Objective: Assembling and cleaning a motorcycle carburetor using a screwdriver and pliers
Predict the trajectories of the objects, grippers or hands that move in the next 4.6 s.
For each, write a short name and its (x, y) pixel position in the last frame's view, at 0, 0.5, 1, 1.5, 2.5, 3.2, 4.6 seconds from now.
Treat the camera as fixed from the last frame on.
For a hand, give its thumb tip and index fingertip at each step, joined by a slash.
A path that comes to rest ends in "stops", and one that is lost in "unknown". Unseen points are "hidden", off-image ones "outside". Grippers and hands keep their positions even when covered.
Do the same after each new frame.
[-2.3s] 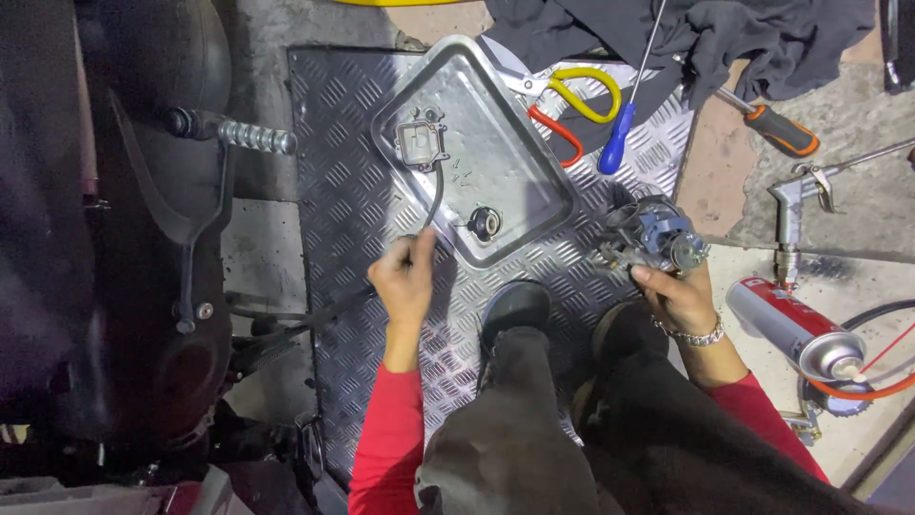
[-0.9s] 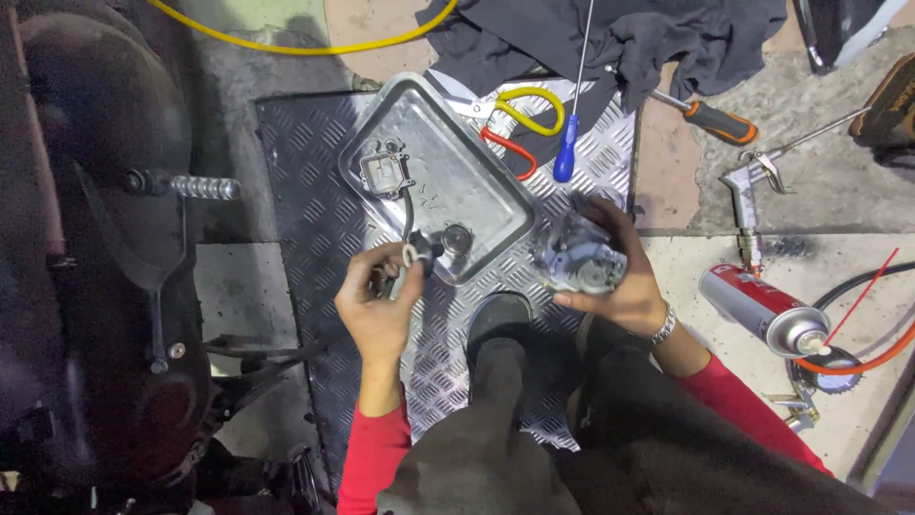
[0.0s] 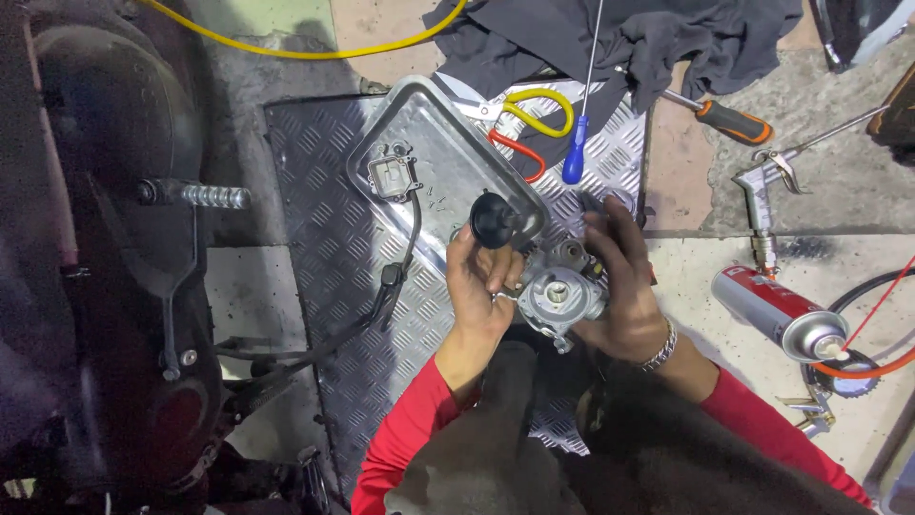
metal carburetor body: (560, 290) (560, 286) (588, 279) (590, 285) (589, 314) (627, 299) (653, 286)
black rubber diaphragm with slide: (493, 220) (508, 220) (532, 308) (567, 300) (573, 310) (611, 263) (640, 265)
left hand: (463, 227)/(494, 222) (480, 221)/(511, 212) (544, 325)/(526, 290) (567, 314)/(556, 281) (561, 314)/(585, 289) (596, 269)/(622, 239) (633, 273)/(629, 227)
right hand: (548, 301)/(590, 227) (552, 312)/(592, 236) (570, 304)/(615, 233) (575, 315)/(609, 235) (592, 360)/(577, 240) (621, 320)/(593, 268) (651, 290)/(620, 256)

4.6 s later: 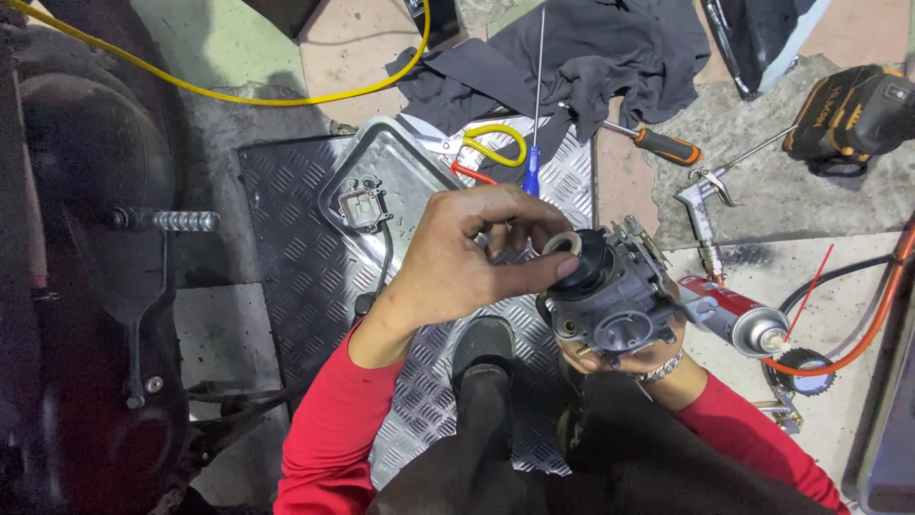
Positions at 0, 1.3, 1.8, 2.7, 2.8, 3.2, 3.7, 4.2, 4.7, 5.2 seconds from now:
metal carburetor body: (615, 300) (626, 317) (610, 336) (593, 322) (587, 315) (582, 311) (560, 284) (520, 253) (516, 255) (536, 263)
black rubber diaphragm with slide: (575, 260) (582, 291) (570, 315) (581, 316) (563, 310) (563, 305) (549, 285) (514, 263) (512, 266) (540, 276)
left hand: (572, 270)/(565, 230) (578, 308)/(584, 263) (567, 332)/(575, 289) (557, 367)/(559, 325) (577, 375)/(580, 354) (590, 365)/(595, 350) (580, 386)/(520, 252) (547, 311)/(470, 226) (535, 298)/(467, 232) (548, 324)/(494, 252)
right hand: (613, 304)/(583, 274) (626, 314)/(570, 276) (639, 320)/(570, 281) (619, 355)/(597, 271) (605, 353)/(605, 271) (606, 350)/(611, 268) (564, 318)/(583, 257) (543, 318)/(555, 200) (514, 304)/(551, 199) (532, 314)/(554, 223)

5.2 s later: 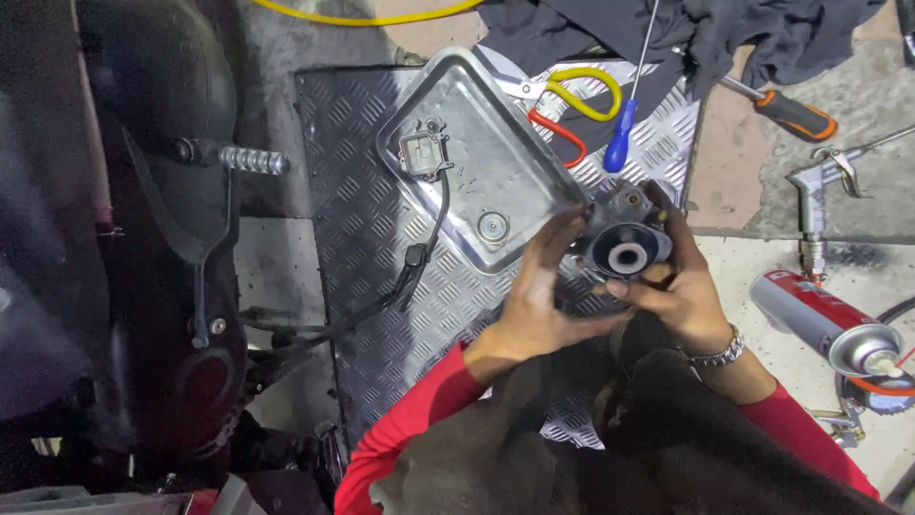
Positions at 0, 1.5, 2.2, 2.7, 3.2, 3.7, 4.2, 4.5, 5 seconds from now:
metal carburetor body: (622, 237) (595, 237) (596, 234) (599, 232) (599, 229) (598, 228) (603, 232) stops
black rubber diaphragm with slide: (625, 253) (581, 245) (590, 240) (592, 238) (591, 235) (587, 237) (585, 240) (586, 242) (579, 244)
round metal carburetor cap: (492, 226) (492, 226) (492, 226) (497, 224) (486, 239) (491, 238) (489, 231) (498, 235) (529, 243)
left hand: (629, 310)/(580, 221) (580, 261)/(576, 252) (484, 226)/(475, 213) (519, 235)/(488, 202) (531, 249)/(506, 211) (459, 214)/(529, 221) (454, 207)/(508, 202) (467, 207)/(527, 210) (534, 287)/(529, 214)
right hand: (603, 292)/(646, 191) (584, 277)/(621, 192) (589, 274)/(624, 192) (590, 275)/(625, 196) (594, 270)/(627, 193) (591, 268)/(624, 187) (589, 272)/(630, 188) (582, 270)/(624, 186) (577, 273)/(628, 190)

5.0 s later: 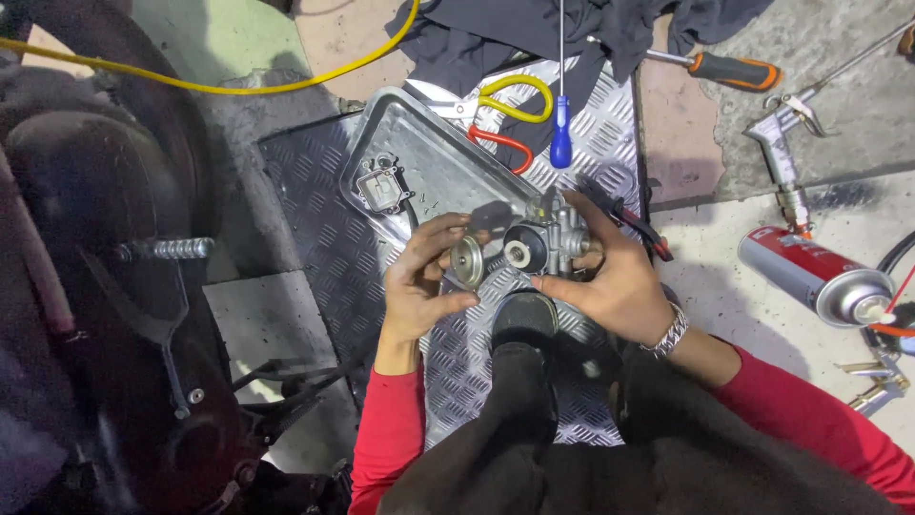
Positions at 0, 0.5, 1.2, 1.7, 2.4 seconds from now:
round metal carburetor cap: (466, 262) (485, 267) (512, 258) (527, 254) (529, 257)
left hand: (482, 302)/(461, 234) (490, 299)/(471, 244) (521, 279)/(510, 240) (530, 281)/(530, 238) (529, 291)/(532, 240)
right hand: (526, 279)/(561, 187) (539, 280)/(569, 190) (536, 285)/(563, 191) (529, 300)/(545, 199) (539, 298)/(542, 207)

